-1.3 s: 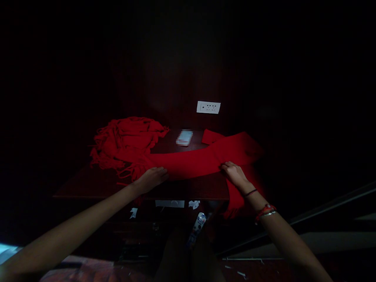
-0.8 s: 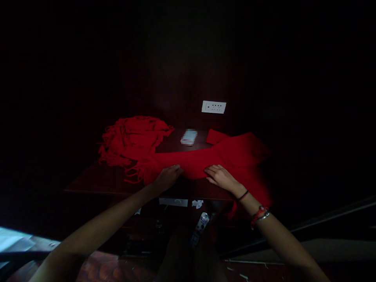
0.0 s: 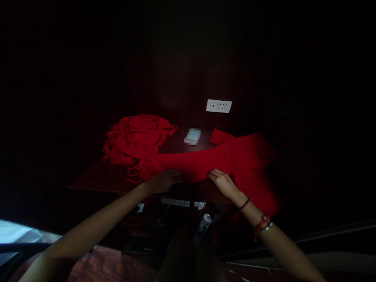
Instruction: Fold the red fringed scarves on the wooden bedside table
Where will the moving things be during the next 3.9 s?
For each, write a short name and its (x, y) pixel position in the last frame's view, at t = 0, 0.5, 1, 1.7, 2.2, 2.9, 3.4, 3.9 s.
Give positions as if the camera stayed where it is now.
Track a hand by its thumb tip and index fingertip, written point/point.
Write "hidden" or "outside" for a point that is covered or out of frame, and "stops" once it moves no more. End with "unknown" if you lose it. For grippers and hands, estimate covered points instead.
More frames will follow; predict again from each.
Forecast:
left hand: (177, 183)/(184, 183) (180, 179)/(186, 176) (184, 181)/(188, 181) (186, 183)/(190, 173) (205, 179)/(209, 169) (218, 174)/(221, 174) stops
right hand: (210, 178)/(208, 178) (205, 177)/(202, 177) (207, 177)/(203, 178) (215, 179)/(215, 169) (235, 171)/(230, 168) (234, 169)/(232, 170) (233, 172)/(229, 171) (230, 173)/(225, 171)

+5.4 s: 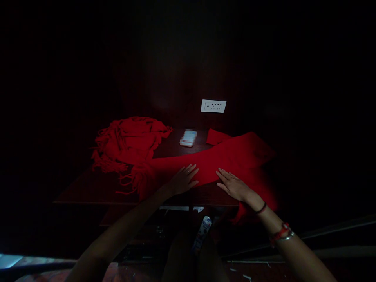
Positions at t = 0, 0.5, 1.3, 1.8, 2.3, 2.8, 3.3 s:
red fringed scarf: (196, 168) (187, 169) (188, 167) stops
left hand: (196, 183)/(198, 170) (142, 187)/(159, 175) (154, 173)/(155, 157) (160, 165)/(166, 149) (118, 156)/(127, 146) (130, 161)/(132, 160) (152, 179)/(152, 173)
right hand: (217, 184)/(214, 173) (203, 179)/(197, 179) (192, 181)/(189, 182) (193, 179)/(189, 179) (195, 175)/(190, 175) stops

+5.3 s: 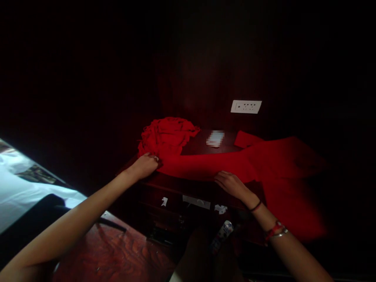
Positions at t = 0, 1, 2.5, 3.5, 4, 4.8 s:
red fringed scarf: (210, 166) (220, 168) (218, 164) (217, 165) stops
left hand: (155, 166)/(160, 167) (214, 171)/(214, 158) (202, 167)/(206, 159) (199, 176)/(209, 174) (203, 177)/(208, 175) (208, 182)/(212, 181)
right hand: (215, 181)/(214, 181) (248, 158)/(250, 148) (290, 162)/(288, 154) (250, 178)/(247, 176) (242, 179)/(236, 174) (244, 181)/(240, 181)

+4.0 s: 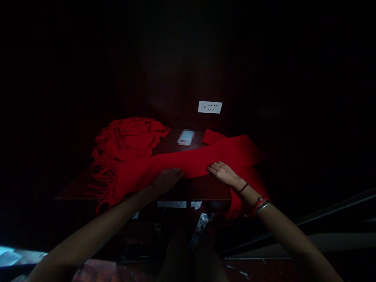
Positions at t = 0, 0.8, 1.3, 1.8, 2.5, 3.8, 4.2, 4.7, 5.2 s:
red fringed scarf: (187, 163) (187, 164) (187, 165) (187, 165) (187, 164) (180, 167) (180, 165) stops
left hand: (176, 177)/(181, 175) (182, 181)/(186, 180) (182, 181)/(187, 181) (188, 184)/(189, 181) (184, 180)/(187, 179) (148, 189)/(156, 186) (146, 183)/(154, 177) (149, 182)/(155, 167) (144, 178)/(149, 173)
right hand: (212, 172)/(207, 169) (213, 174)/(210, 175) (215, 173)/(213, 174) unknown

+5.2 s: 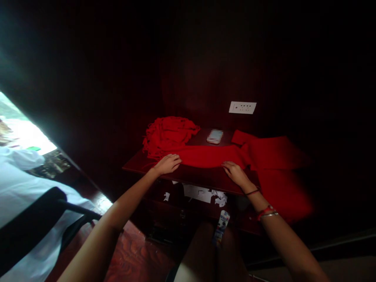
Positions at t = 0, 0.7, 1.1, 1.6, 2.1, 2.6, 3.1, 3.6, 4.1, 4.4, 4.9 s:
left hand: (179, 165)/(183, 162) (180, 161)/(184, 157) (179, 167)/(179, 153) (189, 159)/(189, 151) (181, 159)/(182, 152) (185, 161)/(188, 154) (192, 167)/(199, 167) (193, 168)/(194, 170) (189, 163)/(188, 154) (187, 165)/(185, 155) (165, 149)/(162, 147)
right hand: (225, 168)/(220, 166) (199, 170)/(194, 162) (197, 160)/(197, 152) (197, 158)/(196, 152) (238, 154)/(237, 149) (242, 152)/(243, 144) (213, 173)/(211, 170) (212, 170)/(211, 171) (199, 161)/(198, 154) (215, 165)/(214, 157) (181, 154)/(180, 148)

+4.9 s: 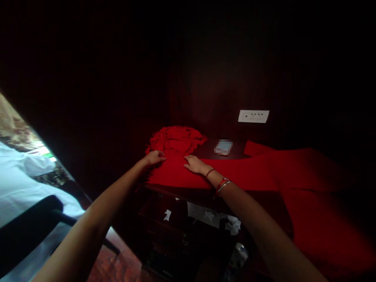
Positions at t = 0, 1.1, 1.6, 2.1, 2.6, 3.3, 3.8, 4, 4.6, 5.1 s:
red fringed scarf: (214, 173) (222, 174) (223, 173) (222, 174) (223, 176) (221, 173) (218, 172) (218, 173) (217, 172) (242, 164)
left hand: (167, 159)/(164, 157) (223, 164)/(222, 161) (220, 164)/(221, 160) (246, 186)/(248, 187) (241, 171)/(241, 167) (220, 159)/(219, 159) (216, 159)/(216, 159) (215, 159)/(216, 159) (216, 159)/(216, 159) (249, 130)/(251, 129)
right hand: (185, 166)/(184, 158) (252, 190)/(244, 184) (260, 186)/(258, 187) (270, 188)/(267, 188) (266, 183)/(261, 180) (241, 183)/(238, 182) (238, 182)/(231, 178) (234, 182)/(229, 180) (228, 178)/(227, 179) (292, 158)/(283, 153)

